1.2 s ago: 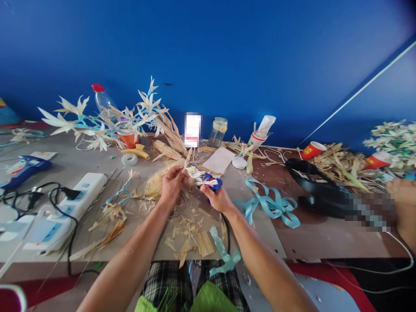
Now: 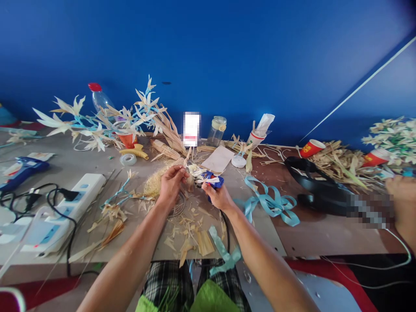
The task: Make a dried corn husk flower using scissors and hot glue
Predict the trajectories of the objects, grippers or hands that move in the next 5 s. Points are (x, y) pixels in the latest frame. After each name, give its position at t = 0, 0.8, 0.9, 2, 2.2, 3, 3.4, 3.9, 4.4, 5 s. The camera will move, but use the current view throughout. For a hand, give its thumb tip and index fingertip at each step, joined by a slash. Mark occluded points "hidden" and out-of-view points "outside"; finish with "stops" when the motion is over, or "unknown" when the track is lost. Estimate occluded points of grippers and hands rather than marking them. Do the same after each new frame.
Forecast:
blue hot glue gun: (212, 179) (227, 169) (230, 169) (235, 182) stops
small corn husk flower piece: (187, 160) (185, 160) (185, 160) (183, 159) (184, 159) (188, 161) (193, 163) (198, 166) (204, 172) (202, 170)
left hand: (186, 169)/(184, 169) (186, 169)/(183, 169) (186, 169)/(183, 169) (185, 168)/(182, 167) (185, 168)/(182, 167) (188, 170)/(185, 169) (194, 173)/(190, 172) (197, 178)/(193, 176) (204, 182)/(199, 181) (202, 181)/(198, 180)
right hand: (203, 183)/(208, 191) (219, 174)/(225, 172) (223, 173)/(229, 171) (203, 174)/(205, 181) (204, 176)/(200, 173) (199, 174)/(201, 180) (201, 173)/(203, 180) stops

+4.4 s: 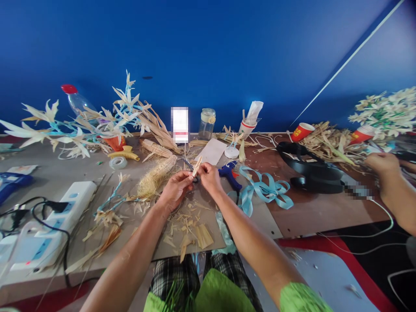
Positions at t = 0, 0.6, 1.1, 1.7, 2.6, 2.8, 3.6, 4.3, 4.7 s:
right hand: (195, 166)/(197, 173) (194, 167)/(198, 175) (195, 167)/(200, 176) (206, 158)/(197, 169) (199, 165)/(199, 170) (193, 169)/(194, 172) (195, 167)/(193, 170) (196, 167)/(195, 169) (202, 164)/(199, 164)

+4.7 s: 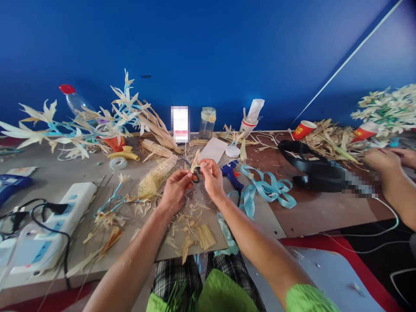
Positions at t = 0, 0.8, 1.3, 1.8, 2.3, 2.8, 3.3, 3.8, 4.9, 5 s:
left hand: (194, 175)/(191, 174) (195, 175)/(192, 175) (192, 172)/(194, 176) (192, 175)/(191, 182) (193, 176)/(192, 181) (193, 175)/(195, 180) (199, 177)/(196, 180) stops
right hand: (202, 163)/(200, 164) (194, 167)/(194, 172) (195, 168)/(196, 173) (192, 170)/(194, 175) (194, 170)/(195, 176) (196, 170)/(198, 176) (193, 169)/(197, 174) stops

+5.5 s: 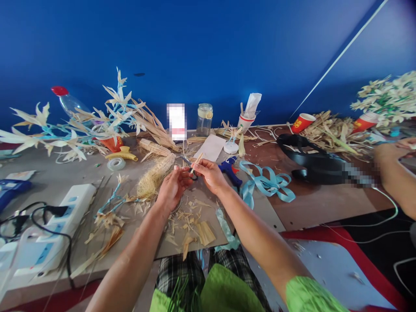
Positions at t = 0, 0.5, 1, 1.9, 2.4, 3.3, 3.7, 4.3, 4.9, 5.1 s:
left hand: (181, 166)/(188, 171) (192, 172)/(192, 174) (193, 175)/(189, 175) (194, 177)/(192, 178) (195, 176)/(193, 176) (193, 173)/(191, 176) (194, 174)/(192, 174) (190, 172)/(189, 167) (179, 166)/(183, 165) (178, 166)/(178, 169)

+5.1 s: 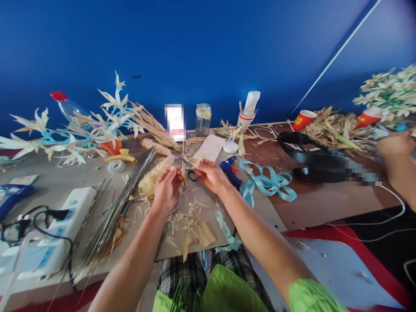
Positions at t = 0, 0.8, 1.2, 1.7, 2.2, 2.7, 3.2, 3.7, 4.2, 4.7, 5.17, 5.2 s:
small corn husk flower piece: (194, 162) (193, 166) (191, 166) (193, 164) (192, 164) (191, 165) (191, 166) (189, 165) (192, 168) (191, 170) (193, 175) (193, 175)
left hand: (177, 167)/(177, 170) (192, 177)/(191, 174) (192, 177)/(188, 176) (192, 177)/(190, 176) (192, 177)/(188, 177) (192, 176)/(187, 177) (192, 177)/(189, 178) (189, 174)/(186, 176) (191, 176)/(190, 178) (190, 175)/(188, 177) (194, 177)/(193, 179) (194, 178)/(193, 179)
right hand: (196, 165)/(200, 167) (191, 170)/(193, 171) (192, 171)/(193, 172) (192, 170)/(191, 172) (191, 171)/(191, 174) (189, 174)/(188, 174) (189, 172)/(188, 174) (192, 172)/(187, 168) (194, 164)/(196, 172) (194, 166)/(192, 169) (192, 164)/(198, 172) (192, 163)/(198, 172)

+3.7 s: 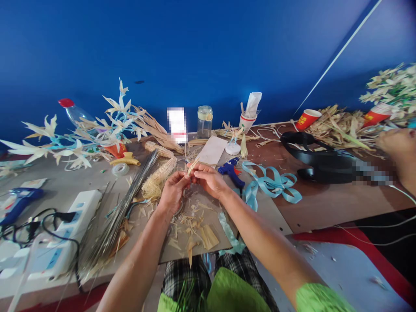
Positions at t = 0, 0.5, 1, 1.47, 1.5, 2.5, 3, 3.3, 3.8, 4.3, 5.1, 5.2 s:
small corn husk flower piece: (191, 167) (194, 170) (193, 172) (196, 177) (196, 177) (194, 172) (195, 172) (195, 171) (187, 168) (184, 165) (182, 162) (182, 162)
left hand: (191, 176)/(189, 178) (194, 178)/(193, 180) (192, 177)/(191, 179) (196, 180)/(196, 181) (196, 180)/(196, 181) (192, 178)/(192, 180) (192, 176)/(192, 179) (193, 175)/(192, 179) (178, 170)/(180, 174) (178, 170)/(179, 174) (177, 170)/(176, 172) (176, 170)/(175, 172)
right hand: (194, 174)/(189, 170) (196, 166)/(198, 174) (196, 168)/(194, 171) (195, 166)/(200, 174) (195, 165)/(200, 174) (198, 169)/(199, 171) (199, 167)/(200, 170) (199, 166)/(202, 169) (202, 160)/(203, 167) (197, 175)/(197, 165) (200, 173)/(199, 170) (199, 171)/(200, 169)

